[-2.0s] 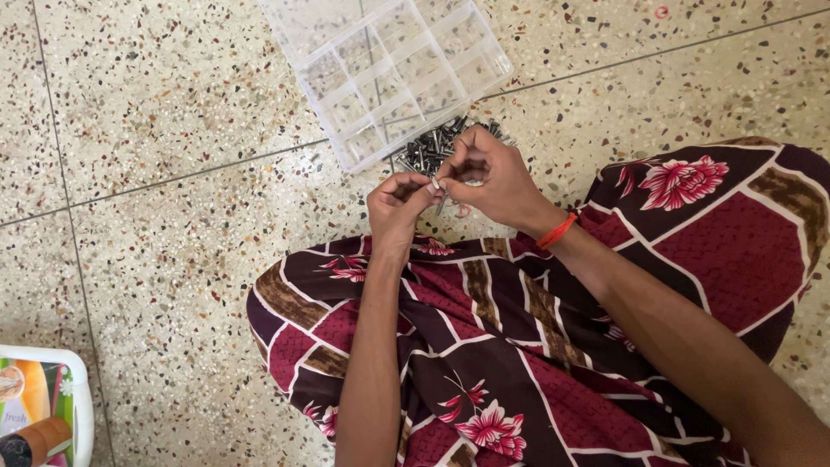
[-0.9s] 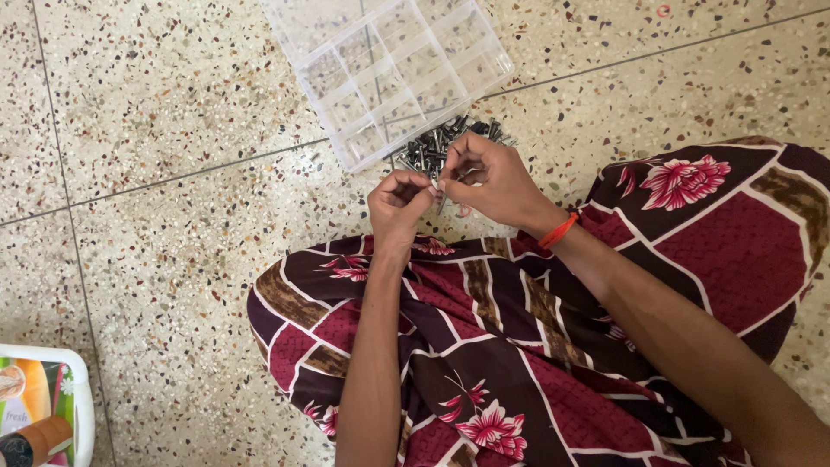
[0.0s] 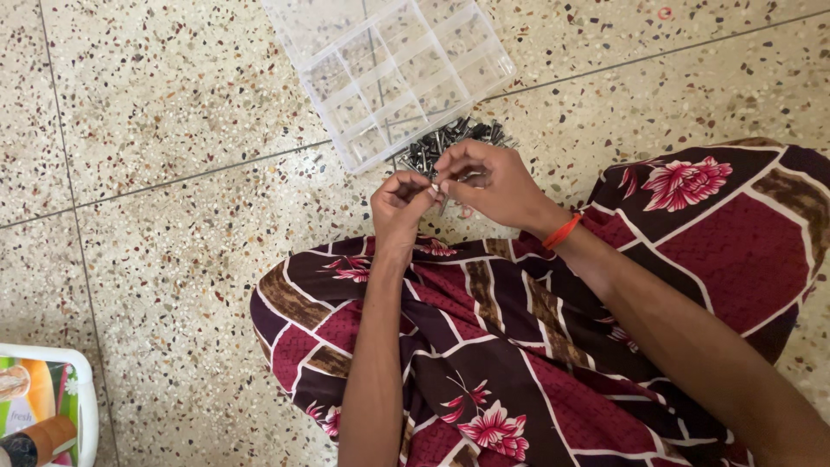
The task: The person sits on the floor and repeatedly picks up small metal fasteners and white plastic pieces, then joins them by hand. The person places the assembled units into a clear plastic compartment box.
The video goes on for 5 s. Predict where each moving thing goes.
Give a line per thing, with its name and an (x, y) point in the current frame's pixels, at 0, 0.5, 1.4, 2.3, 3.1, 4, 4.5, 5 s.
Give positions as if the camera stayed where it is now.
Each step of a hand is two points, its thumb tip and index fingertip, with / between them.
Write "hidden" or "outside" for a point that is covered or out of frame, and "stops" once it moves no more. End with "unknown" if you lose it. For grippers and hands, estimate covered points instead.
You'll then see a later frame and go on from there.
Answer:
left hand: (432, 191)/(428, 184) (433, 190)/(426, 183) (432, 182)/(430, 172) (431, 181)/(432, 169) stops

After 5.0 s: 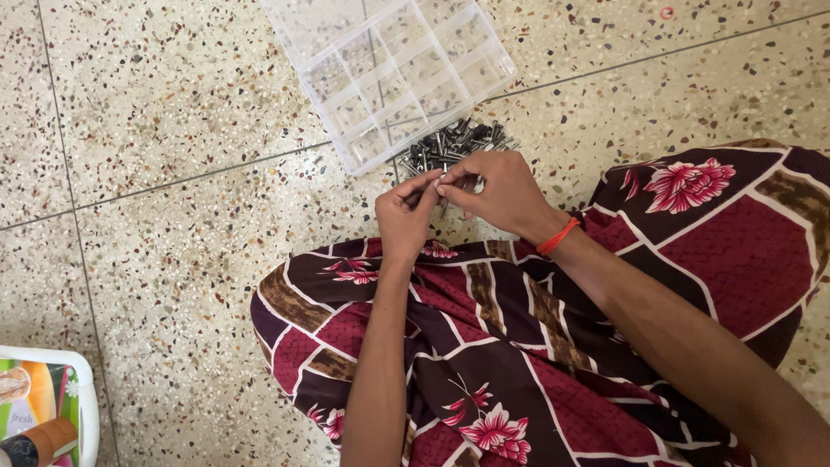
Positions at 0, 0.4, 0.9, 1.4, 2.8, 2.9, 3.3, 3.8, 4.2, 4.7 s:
small silver metal fastener: (437, 183) (439, 185) (440, 185) hidden hidden hidden hidden hidden hidden (356, 144)
left hand: (436, 184)/(437, 170) (437, 186)/(435, 171) (440, 187)/(427, 172) (338, 160)/(332, 150) (340, 136)/(343, 135) (342, 138)/(345, 137) (345, 142)/(347, 137) (346, 138)/(349, 136) (347, 140)/(349, 139) (384, 184)/(379, 173)
right hand: (444, 189)/(447, 181) (446, 187)/(448, 182) (449, 188)/(453, 180) (446, 191)/(446, 175) (449, 192)/(446, 174) (449, 193)/(446, 175) (449, 191)/(445, 174) (449, 191)/(446, 174) (450, 192)/(449, 180) (485, 181)/(482, 169)

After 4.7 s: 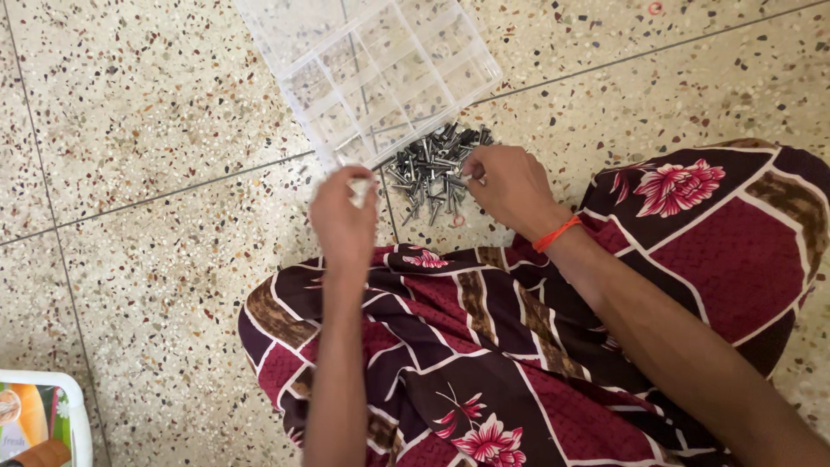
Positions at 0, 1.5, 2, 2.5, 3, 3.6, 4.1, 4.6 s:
small silver metal fastener: hidden (419, 224) (429, 210) (429, 200) stops
left hand: (373, 190)/(368, 179) (427, 232)/(421, 219) (435, 215)/(432, 202) (426, 210)/(427, 195) (426, 212)/(418, 195) (420, 210)/(412, 200) (423, 211)/(422, 196) (423, 208)/(422, 196)
right hand: (474, 184)/(471, 171) (471, 207)/(466, 200) (440, 213)/(440, 207) (436, 208)/(433, 191) (435, 211)/(436, 205) (435, 208)/(436, 204) (432, 212)/(435, 207) (435, 208)/(436, 201)

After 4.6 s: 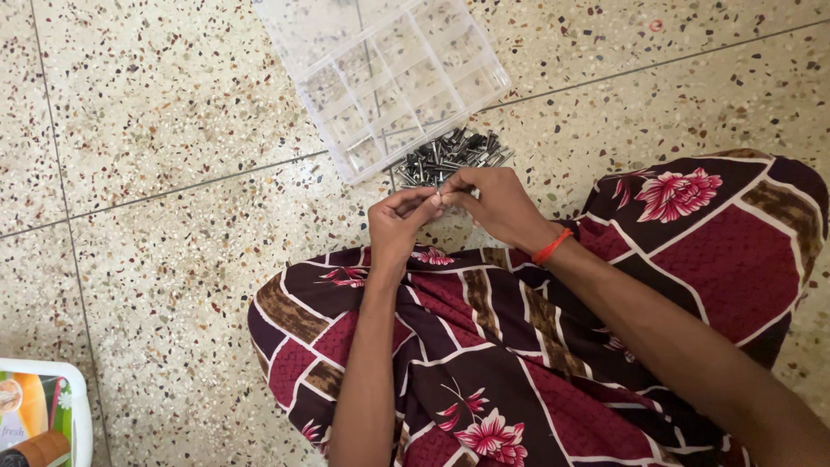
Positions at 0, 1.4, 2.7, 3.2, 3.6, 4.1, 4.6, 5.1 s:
left hand: (434, 200)/(434, 189) (432, 192)/(429, 186) (426, 192)/(428, 188) (425, 194)/(433, 194) (424, 196)/(439, 202) (419, 188)/(431, 197) (425, 191)/(426, 182) (423, 196)/(419, 183)
right hand: (447, 199)/(448, 193) (442, 198)/(436, 185) (438, 195)/(432, 185) (439, 201)/(433, 194) (440, 210)/(437, 203) (439, 190)/(435, 182) (445, 192)/(442, 181) (444, 193)/(443, 183)

